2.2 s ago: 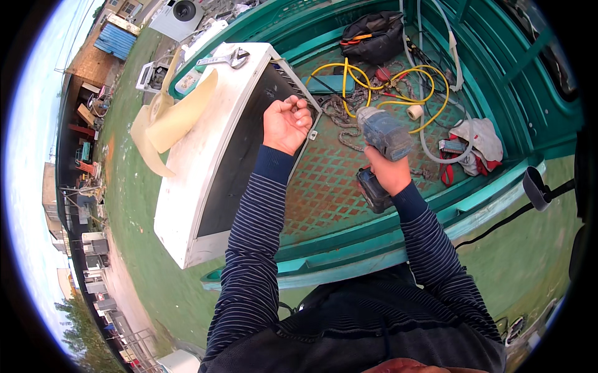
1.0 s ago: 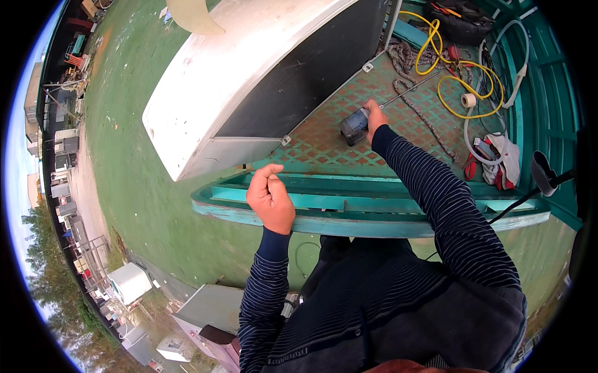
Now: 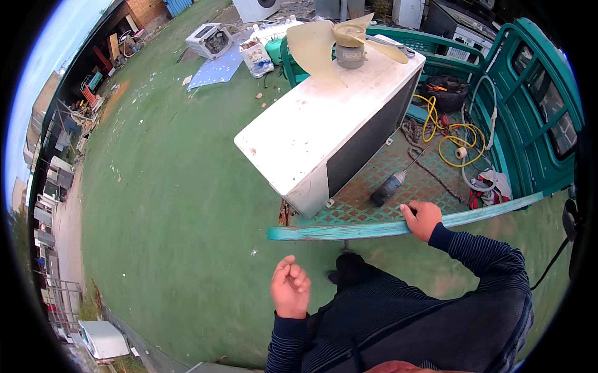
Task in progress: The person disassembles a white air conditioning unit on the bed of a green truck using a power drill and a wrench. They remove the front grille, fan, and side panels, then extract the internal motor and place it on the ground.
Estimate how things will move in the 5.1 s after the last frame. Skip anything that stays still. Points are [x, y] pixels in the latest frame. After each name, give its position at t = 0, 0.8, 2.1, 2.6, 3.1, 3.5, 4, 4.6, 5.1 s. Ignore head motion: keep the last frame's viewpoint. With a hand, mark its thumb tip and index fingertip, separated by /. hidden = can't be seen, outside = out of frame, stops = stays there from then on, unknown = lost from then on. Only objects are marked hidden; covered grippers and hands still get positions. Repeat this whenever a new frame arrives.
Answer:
beige three-blade fan: [346, 37] [346, 37] [364, 49] [346, 38] [277, 71] [288, 95] [301, 102] [297, 96] [297, 96]
left hand: [288, 268]/[292, 260] [212, 225]/[214, 219] [187, 134]/[190, 132] [208, 90]/[212, 89] [218, 82]/[222, 82] [219, 73]/[222, 74] [226, 83]/[228, 86] [266, 86]/[274, 89] [351, 29]/[359, 30]
right hand: [404, 209]/[411, 216] [423, 208]/[431, 217] [385, 41]/[398, 61] [366, 48]/[368, 63] [286, 84]/[284, 93] [293, 106]/[297, 113] [306, 114]/[310, 118] [232, 171]/[236, 176] [249, 144]/[257, 167]

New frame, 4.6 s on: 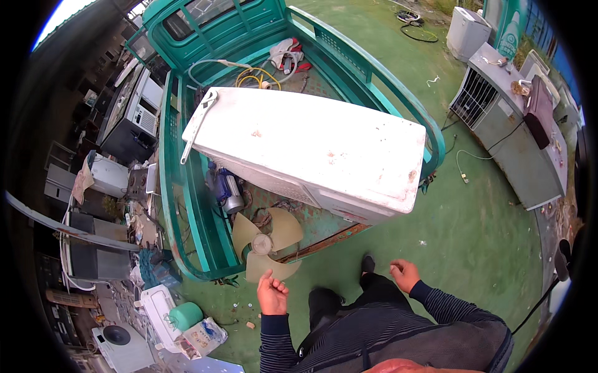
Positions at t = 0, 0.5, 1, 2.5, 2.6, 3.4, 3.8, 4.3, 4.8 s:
white air conditioner unit: [304, 163] [306, 168] [306, 183] [296, 153] stops
green truck side gate: [369, 79] [369, 79] [369, 79] [369, 79] [369, 79] [309, 85] [316, 90] [351, 54] [363, 110]
left hand: [268, 279]/[268, 270] [179, 161]/[178, 155] [323, 162]/[323, 155] [380, 76]/[377, 75] [377, 70]/[374, 69] [331, 54]/[343, 53] [335, 56]/[346, 55] [380, 55]/[390, 52] [442, 89]/[444, 89]
right hand: [390, 269]/[390, 265] [399, 199]/[412, 182] [417, 190]/[418, 177] [378, 11]/[378, 14] [375, 15]/[375, 17] [295, 42]/[294, 44] [301, 27]/[296, 30] [337, 15]/[336, 25] [357, 70]/[357, 73]

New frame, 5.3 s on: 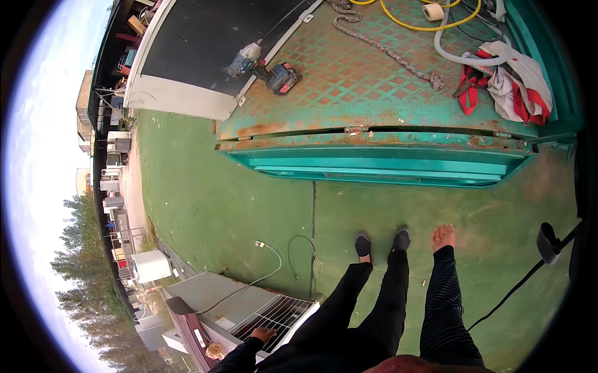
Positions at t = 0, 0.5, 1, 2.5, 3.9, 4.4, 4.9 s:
cordless power drill: [262, 68] [262, 68] [250, 67] [457, 52] [449, 37] stops
white air conditioner unit: [206, 51] [206, 51] [206, 51] [206, 51] [209, 53] [254, 14] [244, 15]
left hand: [275, 330]/[275, 332] [283, 275]/[287, 278] [217, 247]/[225, 252] [163, 147]/[170, 148] [142, 100]/[149, 99] [194, 109]/[206, 95] [150, 24]/[159, 19]
right hand: [451, 223]/[444, 224] [388, 150]/[388, 159] [253, 57]/[297, 64] [474, 55]/[488, 51] outside outside outside

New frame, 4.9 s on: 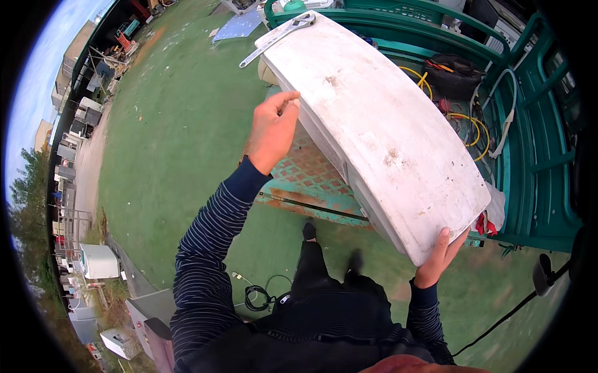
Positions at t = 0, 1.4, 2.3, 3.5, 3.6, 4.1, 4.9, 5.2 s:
white air conditioner unit: [369, 145] [341, 117] [384, 113] stops
silver adjustable wrench: [278, 38] [228, 50] [427, 278] [470, 213] [467, 212] [460, 212] [489, 179] [477, 175]
left hand: [297, 102]/[301, 98] [229, 75]/[223, 89] [404, 227]/[398, 235] [406, 206]/[402, 200] [406, 194]/[401, 186] [439, 212]/[435, 207] [374, 247]/[370, 241] [382, 265]/[376, 258]
right hand: [450, 229]/[466, 216] [473, 138]/[475, 144] [409, 301]/[415, 304] [435, 232]/[426, 241] [431, 231]/[425, 239] [429, 230]/[422, 238] [471, 193]/[480, 188] [443, 178]/[448, 174]

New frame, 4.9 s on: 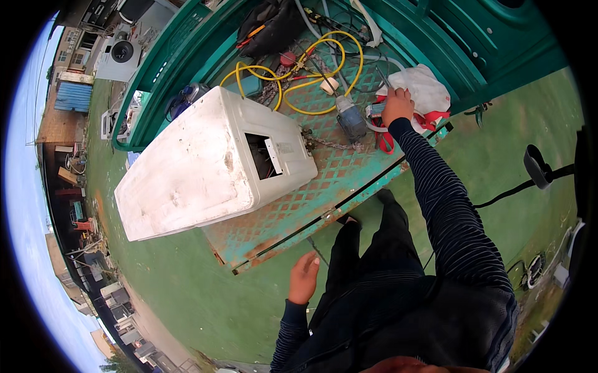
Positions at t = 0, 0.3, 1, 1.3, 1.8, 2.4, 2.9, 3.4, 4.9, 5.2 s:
cordless power drill: [351, 119] [351, 116] [439, 162] [422, 158] [409, 150] [401, 155] [397, 132] [404, 134] [291, 255] [291, 255]
silver adjustable wrench: [386, 82] [363, 99] stops
white air conditioner top cover: [185, 170] [185, 170] [185, 170] [185, 170] [185, 170] [185, 170] [185, 170] [185, 170] [152, 186] [150, 219]
left hand: [316, 260]/[315, 253] [336, 268]/[332, 262] [310, 131]/[315, 122] [289, 141]/[300, 136] [284, 137]/[294, 135] [387, 139]/[383, 158] [392, 136]/[383, 147] [398, 134]/[389, 139] [148, 240]/[147, 214] [155, 283]/[149, 260]
right hand: [388, 107]/[392, 94] [344, 126]/[349, 114] [409, 176]/[398, 177] [393, 172]/[382, 176] [383, 159]/[377, 170] [383, 155]/[374, 165] [434, 116]/[408, 120] [414, 138]/[386, 146] [209, 124]/[213, 133] [145, 245]/[153, 233]

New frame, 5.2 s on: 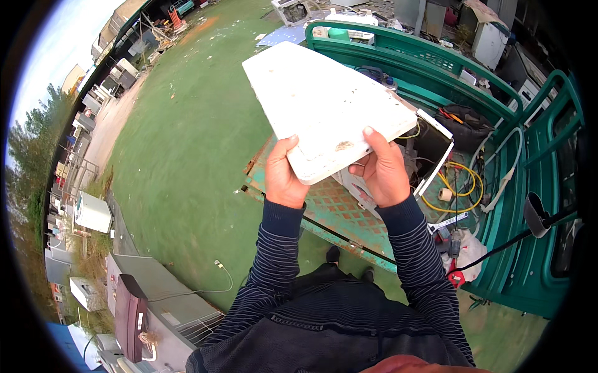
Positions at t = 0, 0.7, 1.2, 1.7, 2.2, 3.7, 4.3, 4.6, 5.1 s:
white air conditioner top cover: [325, 107] [240, 192] [486, 178] [515, 192] [488, 202] [452, 139] stops
grey electrical module: hidden [336, 112] [336, 112] [336, 112] [336, 112] [342, 123] [324, 109] [321, 107] [326, 111]
left hand: [294, 138]/[305, 123] [263, 211]/[273, 196] [444, 187]/[445, 168] [360, 236]/[363, 232] [329, 150]/[329, 142] [329, 120]/[341, 115] [295, 90]/[295, 92] [298, 91]/[294, 98] [290, 89]/[291, 90]
right hand: [370, 132]/[360, 129] [266, 213]/[264, 205] [524, 277]/[530, 245] [527, 250]/[524, 234] [483, 267]/[479, 264] [378, 143]/[384, 139] [329, 124]/[338, 115] stops

